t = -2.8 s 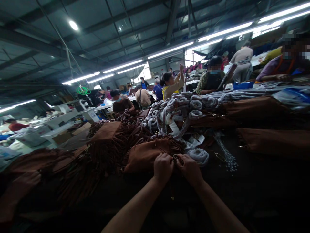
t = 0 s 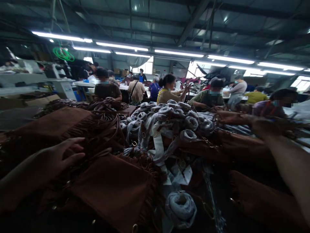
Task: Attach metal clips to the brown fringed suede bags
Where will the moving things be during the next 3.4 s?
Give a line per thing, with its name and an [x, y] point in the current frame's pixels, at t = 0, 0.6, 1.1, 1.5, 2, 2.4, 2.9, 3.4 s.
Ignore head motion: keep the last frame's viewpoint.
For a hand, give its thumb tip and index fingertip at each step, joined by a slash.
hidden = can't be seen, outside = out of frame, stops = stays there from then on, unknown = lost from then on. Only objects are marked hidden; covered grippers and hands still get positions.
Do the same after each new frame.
brown fringed suede bag: [115, 189] [133, 185] [133, 182] [134, 174] [134, 176] [132, 175] [128, 178] [127, 176]

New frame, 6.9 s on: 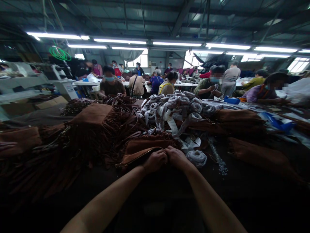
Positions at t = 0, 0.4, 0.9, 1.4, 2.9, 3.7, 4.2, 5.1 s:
right hand: [168, 155]/[165, 155] [168, 155]/[163, 152] [171, 156]/[169, 149] [209, 148]/[214, 151] [178, 185]/[179, 192] [169, 168]/[171, 164] [167, 163]/[169, 167] [169, 161]/[167, 158]

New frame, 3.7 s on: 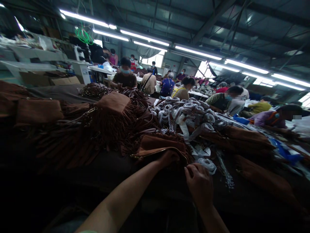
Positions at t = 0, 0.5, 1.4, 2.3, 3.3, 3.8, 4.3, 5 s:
brown fringed suede bag: [161, 147] [161, 146] [162, 147] [162, 147] [168, 141] [174, 149] [166, 152] [165, 150]
coiled strap in white wrapping: [207, 166] [207, 166] [207, 166] [207, 166] [207, 166] [201, 147] [161, 143] [162, 149]
left hand: [179, 160]/[181, 160] [178, 157]/[181, 158] [176, 157]/[179, 157] [176, 156]/[177, 157] [210, 163]/[205, 159] [204, 144]/[198, 142] [165, 141]/[164, 138] [175, 147]/[178, 144]
right hand: [186, 169]/[187, 166] [182, 163]/[182, 167] [183, 162]/[180, 159] [181, 158]/[177, 158] [182, 157]/[177, 156] [181, 156]/[177, 155] [181, 154]/[178, 154] [178, 151]/[176, 151]

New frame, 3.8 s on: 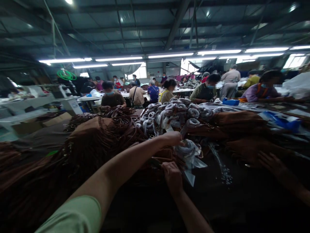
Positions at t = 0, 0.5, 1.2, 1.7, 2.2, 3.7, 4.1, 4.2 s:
brown fringed suede bag: [155, 161] [147, 167] [147, 165] [147, 167] [148, 165] [141, 163] stops
coiled strap in white wrapping: [184, 149] [143, 158] [145, 163] [146, 166] [146, 166] [139, 163] stops
left hand: [183, 146]/[178, 144] [145, 155]/[144, 152] [157, 158]/[160, 153] [158, 157]/[160, 156] [161, 158]/[161, 157] [166, 157]/[167, 157] stops
right hand: [164, 167]/[160, 166] [162, 164]/[161, 164] [160, 161]/[159, 161] [160, 159]/[160, 160] [161, 160]/[160, 161] [165, 159]/[164, 157] stops

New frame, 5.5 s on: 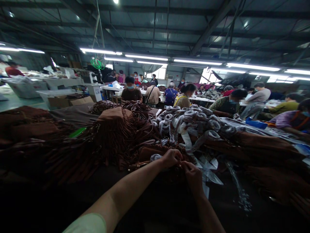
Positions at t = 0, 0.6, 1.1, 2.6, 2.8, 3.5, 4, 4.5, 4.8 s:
brown fringed suede bag: [157, 159] [164, 159] [165, 161] [163, 162] [165, 164] [162, 163] [163, 163] [163, 164] [167, 166]
coiled strap in white wrapping: [156, 159] [158, 168] [156, 173] hidden hidden hidden hidden hidden hidden
left hand: [184, 165]/[184, 160] [161, 171]/[164, 162] [154, 165]/[157, 159] [138, 171]/[136, 170] [137, 176]/[136, 173] [130, 170]/[136, 167] [164, 186]/[171, 169] [192, 189]/[193, 185] [165, 153]/[167, 152]
right hand: [183, 164]/[181, 162] [173, 165]/[172, 158] [165, 175]/[165, 168] unknown

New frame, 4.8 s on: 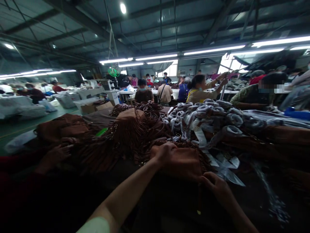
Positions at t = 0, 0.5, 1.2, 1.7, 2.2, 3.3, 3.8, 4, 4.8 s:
brown tassel with metal clip: hidden hidden [147, 132] [161, 123] [213, 187] [222, 202] [231, 208] [230, 209] [213, 179]
left hand: [175, 150]/[177, 149] [160, 140]/[161, 138] [150, 133]/[150, 132] [167, 131]/[167, 130] [225, 232]/outside [223, 191]/[216, 196] [210, 181]/[211, 181] [211, 191]/[211, 186] [206, 175]/[208, 175]
right hand: [203, 178]/[202, 178] [203, 177]/[203, 178] [203, 174]/[202, 173] [205, 175]/[206, 174] [216, 187]/[210, 182] [219, 204]/[216, 194] [230, 209]/[227, 201] [230, 211]/[226, 204] [213, 179]/[211, 177]

